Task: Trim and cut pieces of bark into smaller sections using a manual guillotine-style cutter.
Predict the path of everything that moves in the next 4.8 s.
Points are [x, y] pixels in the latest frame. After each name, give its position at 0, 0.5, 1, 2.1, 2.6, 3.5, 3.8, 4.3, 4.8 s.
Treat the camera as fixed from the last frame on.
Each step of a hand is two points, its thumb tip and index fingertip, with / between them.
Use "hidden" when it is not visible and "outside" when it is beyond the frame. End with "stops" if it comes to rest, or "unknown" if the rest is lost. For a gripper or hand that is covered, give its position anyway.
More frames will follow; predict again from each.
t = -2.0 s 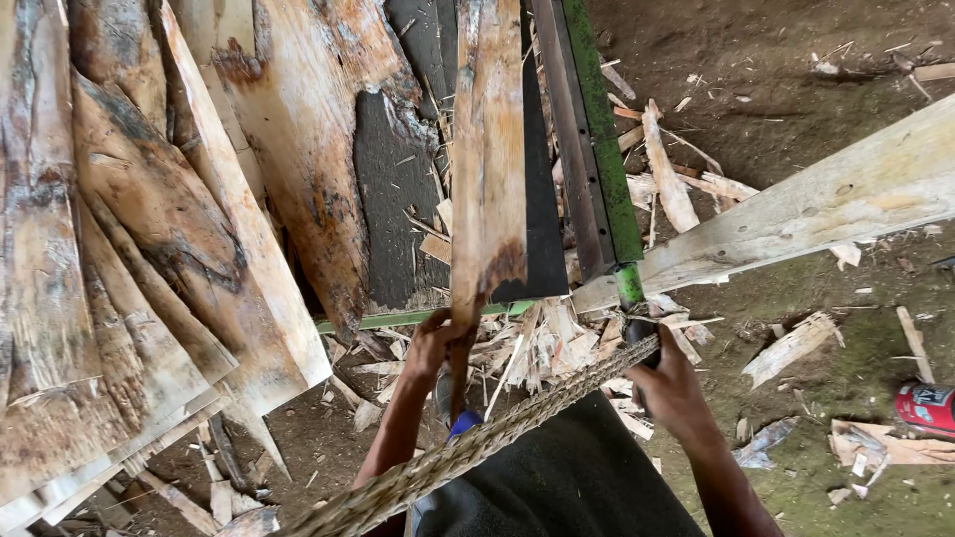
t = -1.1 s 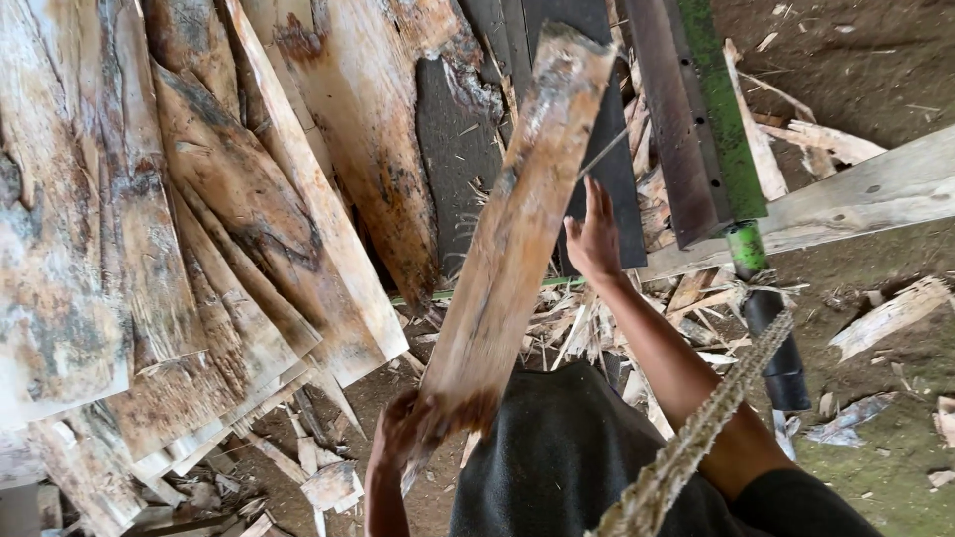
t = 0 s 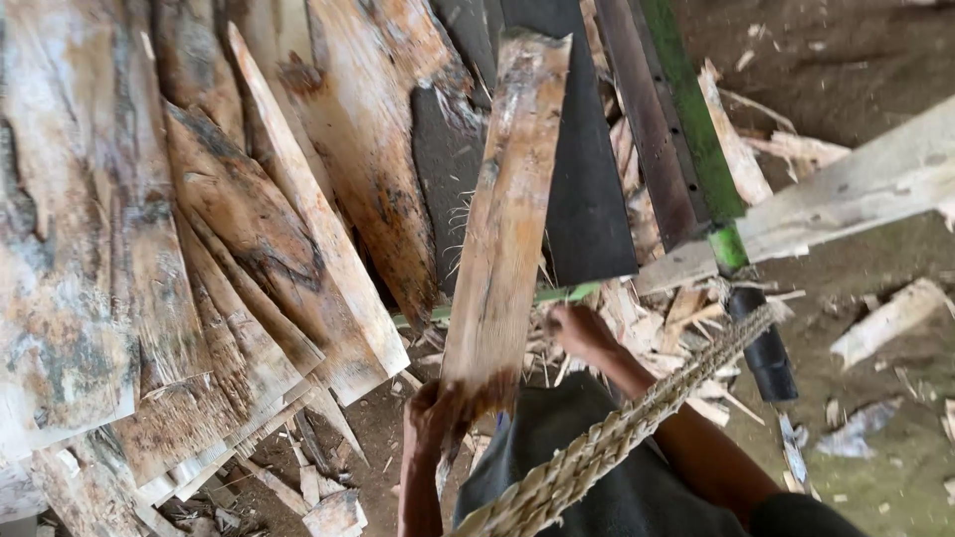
long narrow bark strip: [504, 224] [532, 121] [563, 111] [577, 94] [581, 83] [585, 87] [574, 106] [558, 121] [531, 144]
green cutter blade lever with black handle: [675, 127] [675, 127] [675, 127] [686, 92] [676, 93] [662, 122] [662, 123] [680, 140] [709, 148]
left hand: [451, 385]/[456, 385] [499, 282]/[499, 272] [511, 208]/[551, 202] [563, 216]/[555, 173] [563, 197]/[556, 157] [563, 199]/[557, 151] [549, 205]/[542, 165] [552, 216]/[545, 205] [526, 233]/[522, 222]
right hand: [553, 330]/[553, 331] [524, 328]/[524, 292] [621, 301]/[640, 259] [747, 344]/[748, 310] [733, 345]/[749, 302] [686, 339]/[695, 320] [706, 346]/[713, 316] [712, 344]/[725, 318] [598, 254]/[585, 249]

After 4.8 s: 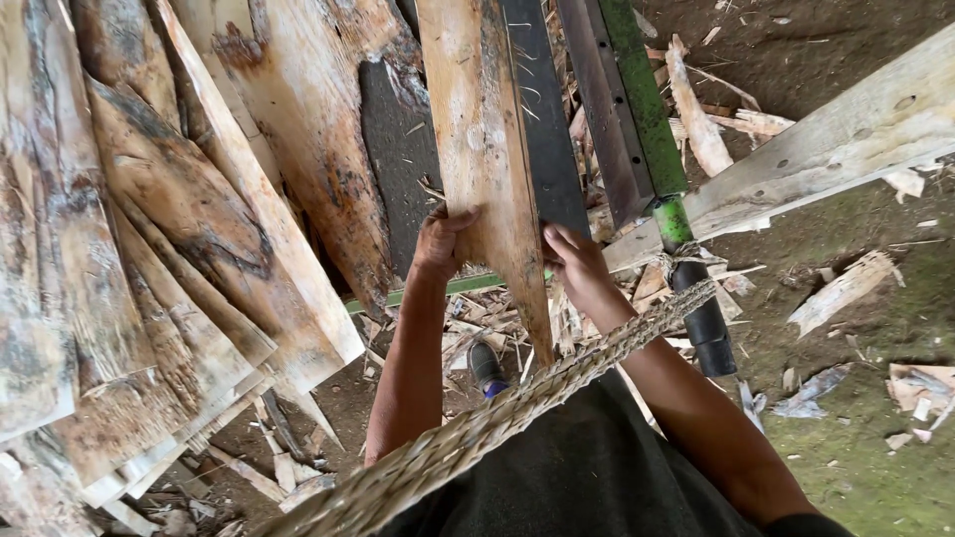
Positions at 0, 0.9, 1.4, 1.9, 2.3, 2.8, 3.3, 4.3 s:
long narrow bark strip: [477, 119] [232, 149] [346, 177] [334, 171] [372, 178] [387, 186] [346, 142] [413, 228]
green cutter blade lever with black handle: [627, 104] [627, 104] [636, 83] [625, 89] [612, 104] [612, 109] [616, 91] [607, 105]
left hand: [476, 209]/[475, 199] [375, 225]/[354, 207] [401, 200]/[412, 199] [472, 182]/[455, 178] [474, 179]/[466, 181] [480, 186]/[478, 188] [471, 204]/[460, 201] [421, 275]/[440, 275]
right hand: [548, 228]/[538, 224] [660, 281]/[649, 284] [750, 304]/[704, 275] [684, 292]/[665, 288] [658, 311]/[679, 257] [651, 297]/[660, 273] [659, 313]/[661, 282] [679, 309]/[680, 270]

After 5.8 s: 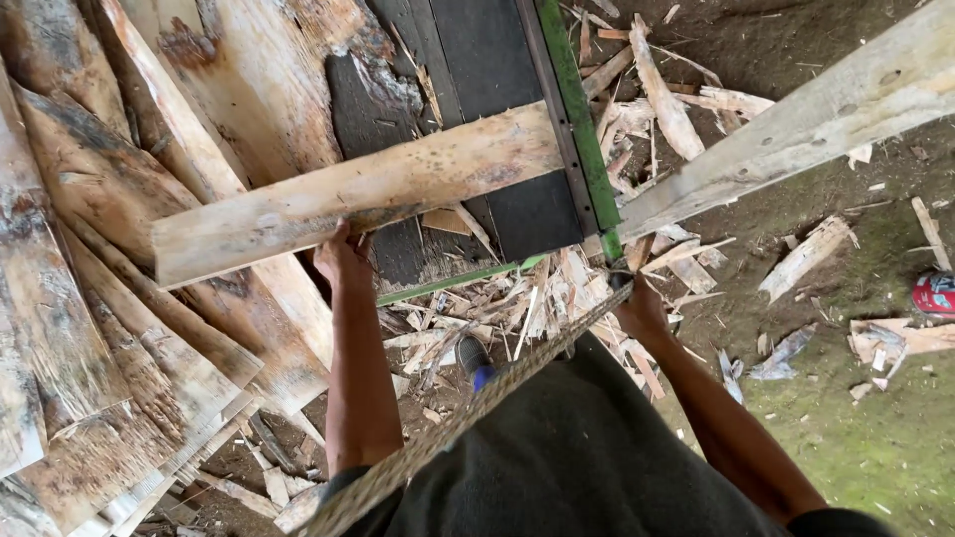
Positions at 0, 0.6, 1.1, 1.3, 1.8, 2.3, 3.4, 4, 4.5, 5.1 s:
long narrow bark strip: [361, 192] [347, 250] [419, 326] [408, 340] [113, 398] hidden hidden hidden hidden hidden
green cutter blade lever with black handle: [569, 127] [613, 137] [563, 104] stops
wide jagged bark sheet: [269, 90] [269, 90] [269, 90] [269, 90] [269, 90] [269, 90] [269, 90] [286, 128] [265, 148] [302, 170]
pointed forked bark sheet: [276, 283] [276, 283] [276, 283] [276, 283] [276, 283] [276, 283] [276, 283] [149, 409] [124, 418] [239, 389]
left hand: [344, 224]/[347, 223] [326, 276]/[326, 272] [390, 364]/[390, 352] [387, 387]/[390, 375] [78, 478]/[115, 447] outside/[89, 513] [325, 402]/[320, 399] [316, 422]/[319, 428] [302, 424]/[305, 427] [348, 356]/[380, 332]
right hand: [615, 301]/[621, 282] [680, 287]/[681, 283] [605, 325]/[603, 317] [598, 317]/[592, 310] [405, 320]/[402, 311] outside [398, 303]/[412, 276] [402, 286]/[413, 255] [356, 301]/[364, 286] [423, 340]/[426, 313]

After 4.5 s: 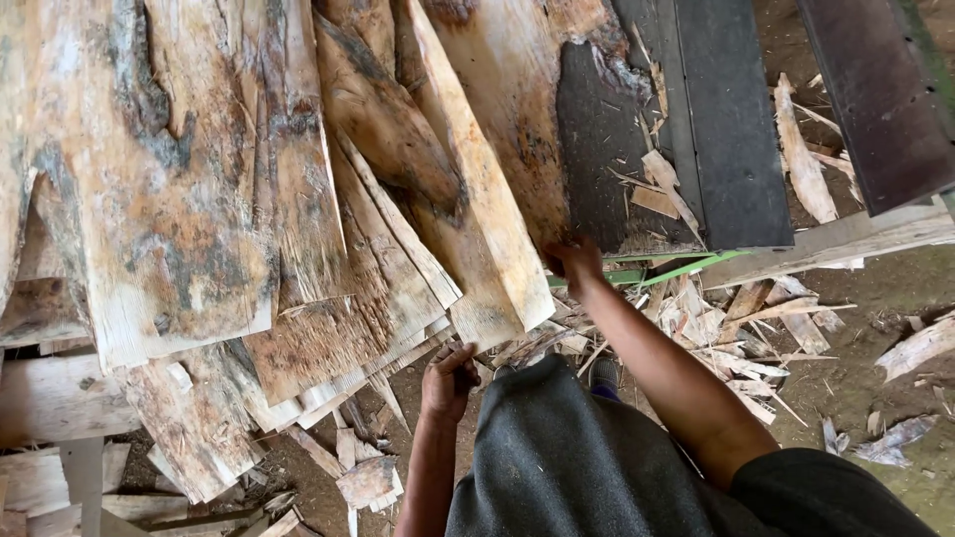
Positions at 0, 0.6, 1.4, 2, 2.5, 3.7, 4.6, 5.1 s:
wide jagged bark sheet: [515, 82] [602, 87] [619, 133] [635, 120] [615, 112] [661, 160] [639, 221] [782, 140]
pointed forked bark sheet: [489, 216] [509, 239] [555, 247] [467, 257] [236, 181] [304, 33] [445, 69] [445, 69]
left hand: [469, 346]/[469, 351] [555, 281]/[569, 276] [578, 242]/[521, 213] [453, 197]/[468, 205] [43, 101]/[6, 100] outside [631, 267]/[637, 264] [777, 207]/[745, 187]
right hand: [544, 245]/[550, 235] [652, 276]/[647, 256] [724, 273]/[710, 266] [772, 260]/[760, 253] [774, 277]/[766, 269] [663, 216]/[646, 221] [777, 335]/[784, 304] [885, 333]/[894, 304]

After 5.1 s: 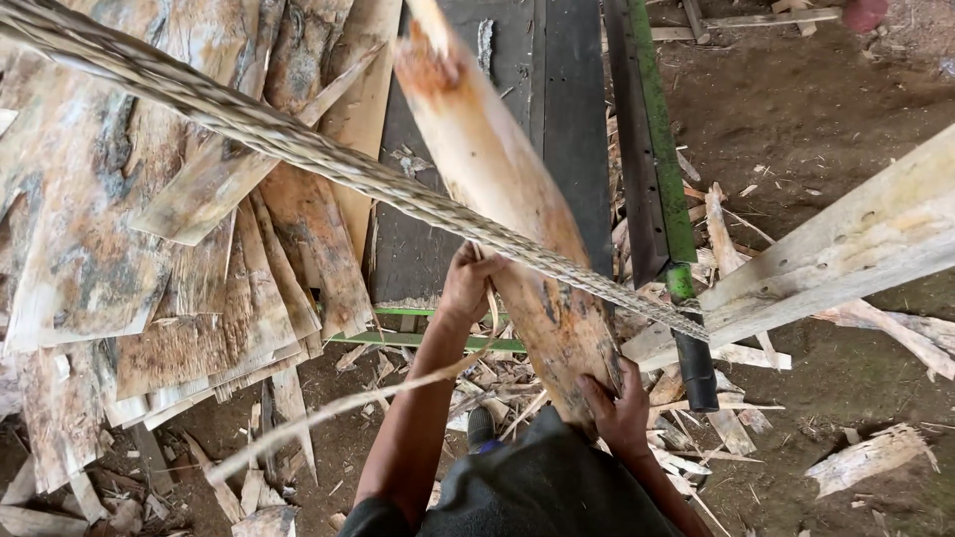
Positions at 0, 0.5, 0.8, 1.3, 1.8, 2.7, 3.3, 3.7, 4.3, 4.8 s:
green cutter blade lever with black handle: [648, 149] [648, 149] [648, 149] [648, 149] [648, 149] [648, 149] [667, 141] [654, 153] stops
wide jagged bark sheet: [507, 209] [391, 188] [308, 172] [295, 213] [322, 212] [496, 150] [530, 193] [537, 180] [526, 176] [533, 186]
rough grey bark scrap: [485, 48] [485, 48] [485, 48] [485, 48] [526, 79] hidden hidden hidden hidden hidden
left hand: [498, 260]/[493, 245] [362, 242]/[373, 250] [289, 301]/[303, 302] [261, 325]/[253, 309] [275, 328]/[263, 313] [440, 215]/[429, 214] [483, 252]/[474, 224] [488, 233]/[489, 204] [482, 232]/[477, 204] [486, 241]/[483, 225]
right hand: [584, 380]/[609, 358] [480, 355]/[483, 338] [492, 249]/[500, 235] [493, 183]/[511, 159] [526, 171]/[525, 174] [608, 356]/[608, 341] [713, 329]/[698, 304] [662, 336]/[684, 319] [665, 328]/[681, 320] [651, 339]/[664, 328]

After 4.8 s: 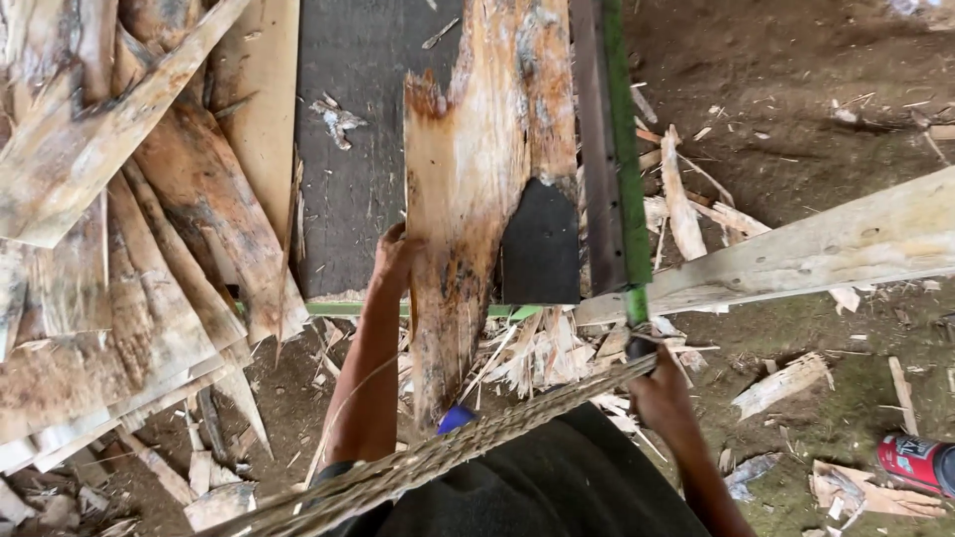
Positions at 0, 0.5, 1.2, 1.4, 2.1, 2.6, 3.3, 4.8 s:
green cutter blade lever with black handle: [612, 149] [621, 162] [612, 207] [611, 204] [621, 186] [621, 186] [621, 186] [627, 170]
wide jagged bark sheet: [470, 172] [456, 192] [455, 212] [453, 208] [466, 204] [512, 46] [491, 182] [522, 137]
left hand: [420, 246]/[415, 223] [402, 294]/[402, 281] [393, 373]/[397, 367] [395, 384]/[399, 377] [426, 385]/[413, 365] [510, 340]/[514, 327] [504, 289]/[501, 266] [521, 217]/[508, 201]
right hand: [617, 367]/[630, 348] [647, 377]/[641, 355] [639, 380]/[646, 355] [647, 375]/[646, 350] [472, 326]/[470, 334] [484, 289]/[501, 255] [550, 387]/[567, 352] [638, 383]/[657, 355]

